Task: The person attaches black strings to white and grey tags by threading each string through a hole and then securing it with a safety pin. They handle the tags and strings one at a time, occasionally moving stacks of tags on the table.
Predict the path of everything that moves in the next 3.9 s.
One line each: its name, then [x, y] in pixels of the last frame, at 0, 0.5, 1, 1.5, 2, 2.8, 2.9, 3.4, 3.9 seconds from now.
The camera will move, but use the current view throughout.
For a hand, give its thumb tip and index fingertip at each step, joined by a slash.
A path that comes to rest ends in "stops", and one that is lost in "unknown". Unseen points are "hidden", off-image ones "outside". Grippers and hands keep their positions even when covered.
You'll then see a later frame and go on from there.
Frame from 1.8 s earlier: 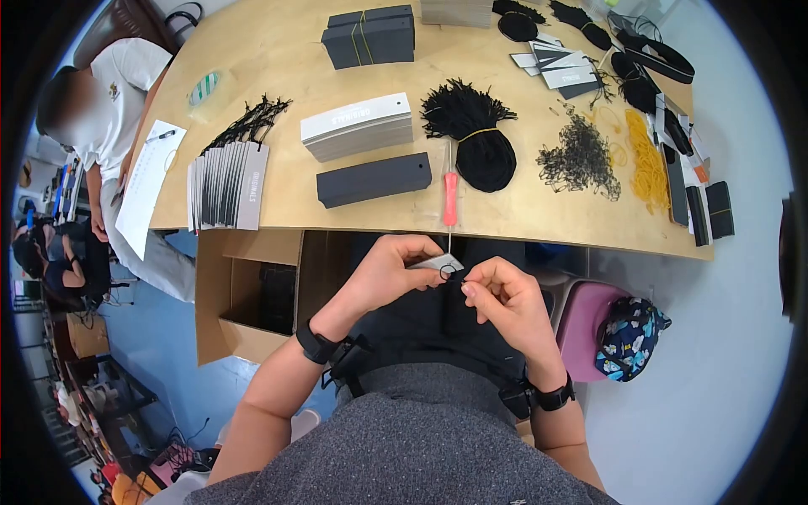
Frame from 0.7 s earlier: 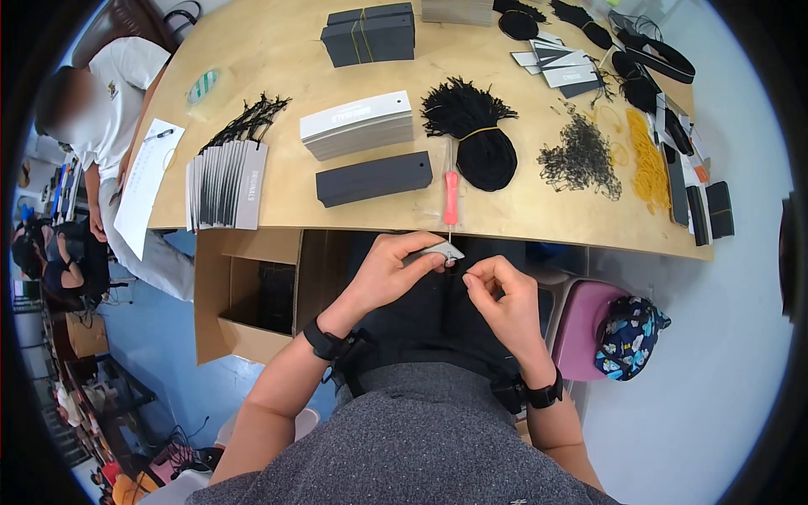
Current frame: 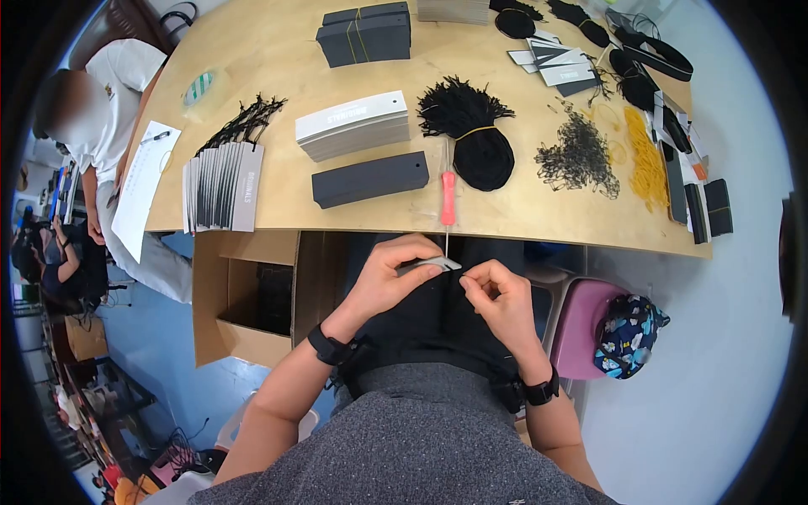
light grey tag with dark backing tag: [434, 264] [415, 292] [403, 283] [403, 277] [403, 295] [238, 144] [250, 158] [250, 184] [250, 184]
black string loop with pin: [456, 270] [450, 281] [438, 307] [420, 291] [480, 302] [234, 104] [266, 111] [273, 112] [273, 112]
black string loop: hidden hidden hidden hidden hidden hidden hidden [485, 181] [483, 200]
left hand: [436, 270]/[442, 260] [420, 301]/[432, 285] [406, 293]/[415, 281] [411, 288]/[418, 274] [414, 305]/[429, 272] [228, 162]/[227, 113] [240, 170]/[244, 127] [337, 236]/[351, 217] [459, 229]/[479, 237]
right hand: [465, 281]/[471, 281] [467, 284]/[466, 263] [456, 289]/[456, 323] [417, 303]/[422, 287] [533, 264]/[527, 279] [460, 307]/[442, 292] [464, 301]/[448, 288] [495, 194]/[497, 186] [488, 222]/[497, 217]

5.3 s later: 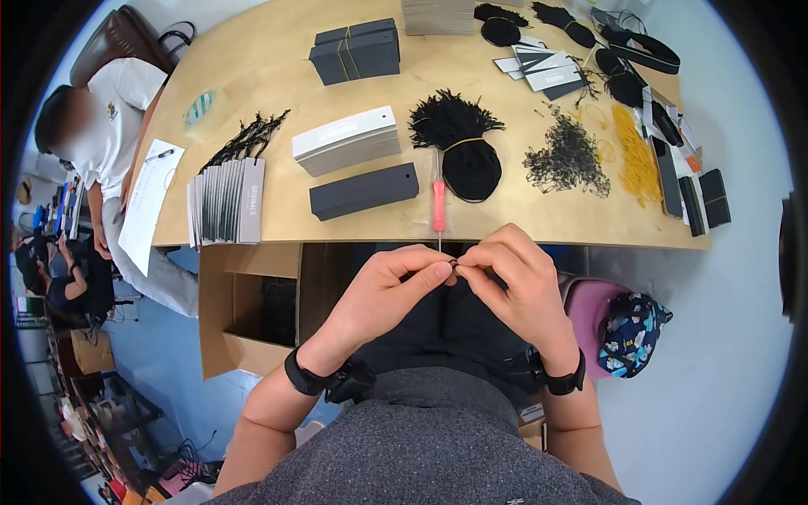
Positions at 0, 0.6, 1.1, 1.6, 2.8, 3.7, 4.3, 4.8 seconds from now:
black string loop: [454, 264] [463, 276] [454, 268] [452, 259] [450, 266] [447, 257] [447, 283] [438, 271]
small black safety pin: hidden hidden [550, 190] [522, 213] [456, 264] [447, 262] [444, 278] [438, 268]
left hand: [446, 267]/[454, 273] [455, 282]/[458, 270] [449, 269]/[451, 266] [444, 257]/[449, 256] [436, 263]/[445, 260] [437, 268]/[440, 255] [437, 271]/[447, 279] [434, 274]/[441, 274]
right hand: [463, 271]/[472, 262] [470, 282]/[475, 274] [559, 197]/[561, 189] [525, 220]/[529, 215] [467, 271]/[468, 259] [453, 270]/[462, 260] [459, 284]/[454, 267] [450, 285]/[448, 270]

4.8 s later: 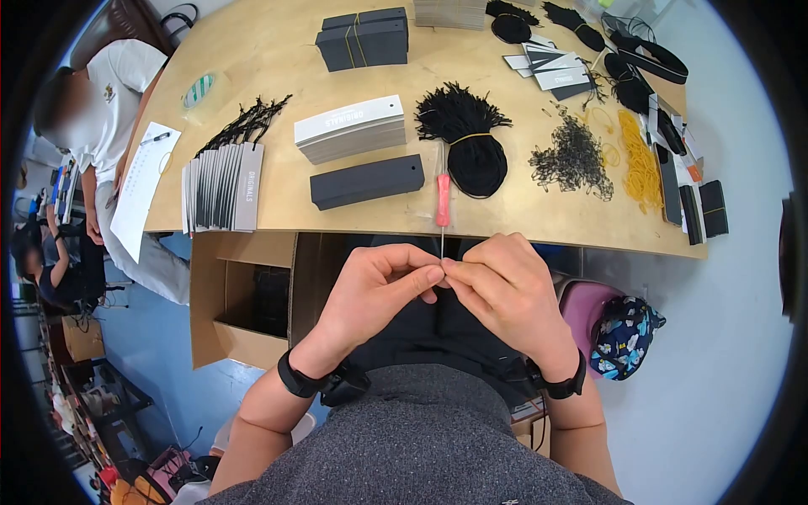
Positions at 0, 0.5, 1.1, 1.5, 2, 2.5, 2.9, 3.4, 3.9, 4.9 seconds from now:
black string loop: [443, 268] [441, 266] [440, 260] [439, 259] [435, 256] [455, 266] [457, 265] [451, 287] [456, 290] [459, 300]
light grey tag: [348, 119] [348, 119] [348, 119] [348, 119] [348, 119] [348, 119] [348, 119] [348, 119] [353, 113] [372, 170]
left hand: [438, 271]/[445, 271] [432, 272]/[432, 265] [429, 264]/[435, 258] [429, 266]/[433, 259] [427, 266]/[432, 254] [436, 271]/[444, 262] [437, 264]/[441, 259] [422, 271]/[430, 265] [374, 113]/[377, 82] [383, 182]/[387, 146]
right hand: [455, 282]/[453, 267] [454, 273]/[459, 264] [453, 266]/[461, 257] [449, 267]/[457, 260] [445, 264]/[456, 259] [458, 268]/[466, 266] [470, 268]/[478, 268] [471, 286]/[475, 226] [457, 276]/[457, 277] [462, 294]/[465, 294]

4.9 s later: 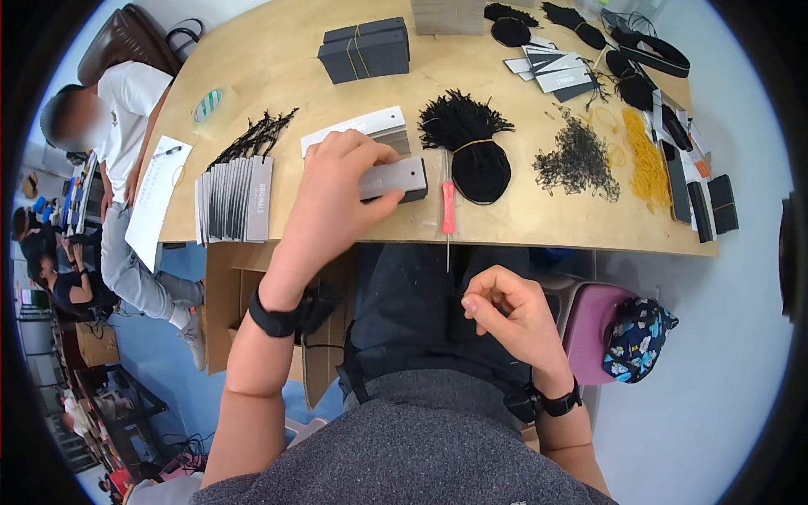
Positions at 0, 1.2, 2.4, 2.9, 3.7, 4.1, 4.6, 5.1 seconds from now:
black string loop: [463, 307] [459, 274] [450, 292] [449, 305] [437, 314] [463, 318] [472, 333] [400, 306]
light grey tag: [376, 181] [433, 265] [419, 300] [416, 294] [417, 308] [413, 331] [399, 337] [346, 321]
dark grey tag: [377, 191] [430, 268] hidden hidden hidden hidden hidden hidden
left hand: [386, 192]/[389, 157] [436, 271]/[440, 255] [424, 309]/[439, 294] [422, 303]/[432, 290] [425, 315]/[439, 298] [416, 343]/[433, 315] [396, 342]/[418, 322] [336, 331]/[360, 284]
right hand: [466, 301]/[469, 301] [469, 283]/[477, 281] [460, 288]/[456, 272] [475, 292]/[470, 329] [436, 323]/[442, 315] [485, 318]/[489, 313] [503, 336]/[504, 334] [470, 334]/[465, 299]

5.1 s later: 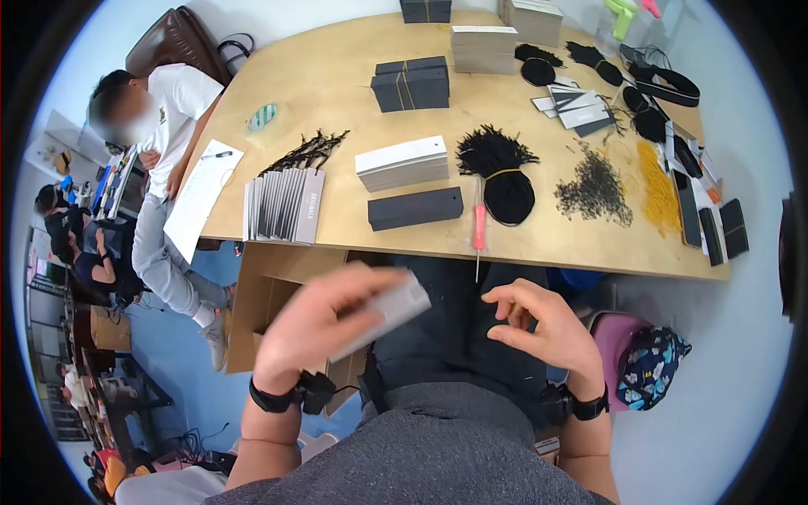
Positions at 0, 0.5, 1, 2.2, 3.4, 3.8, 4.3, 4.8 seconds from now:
black string loop: [436, 299] [332, 148] [335, 144] [335, 144] [335, 144] [335, 144] [335, 144] hidden
light grey tag: [386, 311] [313, 195] stops
black string loop: hidden hidden [512, 218] [499, 245] [496, 276] [489, 272] stops
small black safety pin: hidden hidden hidden hidden hidden [571, 217] [523, 260] [492, 271]
left hand: [377, 317]/[404, 275] [309, 200]/[307, 172] [405, 261]/[416, 243] [481, 264]/[495, 271] [489, 288]/[494, 280] [481, 280]/[484, 276] stops
right hand: [494, 333]/[491, 302] [506, 318]/[505, 299] [518, 223]/[520, 217] [520, 264]/[528, 251] [505, 279]/[507, 267] [575, 225]/[579, 220] [527, 252]/[523, 262] [500, 265]/[498, 284]

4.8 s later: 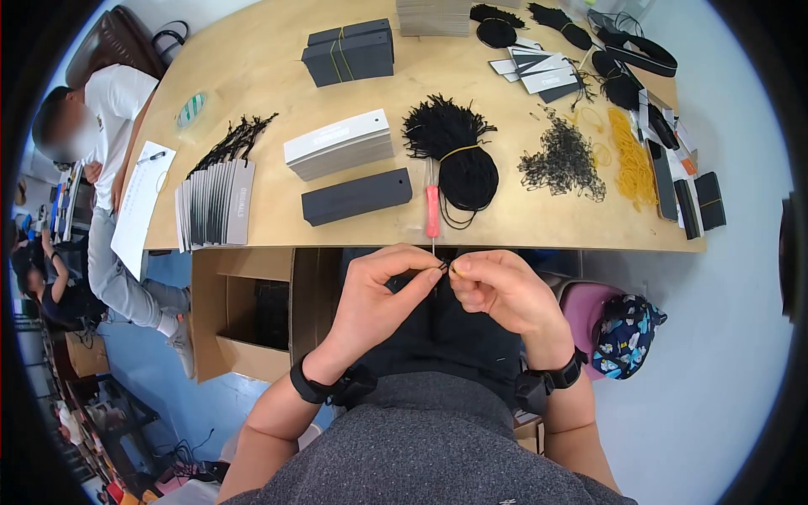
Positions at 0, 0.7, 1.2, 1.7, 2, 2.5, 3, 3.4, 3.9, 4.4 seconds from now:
black string loop: [443, 269] [443, 272] [441, 274] [444, 281] [438, 282] [431, 279] [431, 287] [431, 296] [427, 280] [430, 276]
small black safety pin: [451, 268] [445, 270] [430, 283] [444, 280] [435, 279] [430, 274] [430, 288] [430, 284] [430, 279] [430, 275]
left hand: [435, 274]/[440, 268] [435, 276]/[435, 272] [415, 281]/[427, 271] [429, 287]/[437, 277] [429, 281]/[436, 278] [419, 277]/[429, 276] [421, 288]/[431, 285] [422, 293]/[430, 290] [420, 287]/[422, 278] [422, 283]/[425, 274]
right hand: [459, 260]/[458, 281] [457, 274]/[461, 257] [469, 266]/[477, 257] [448, 297]/[455, 285] [448, 289]/[444, 269] [449, 284]/[444, 267] [451, 290]/[446, 274] [444, 305]/[438, 288] [440, 282]/[444, 273] [438, 285]/[446, 277]

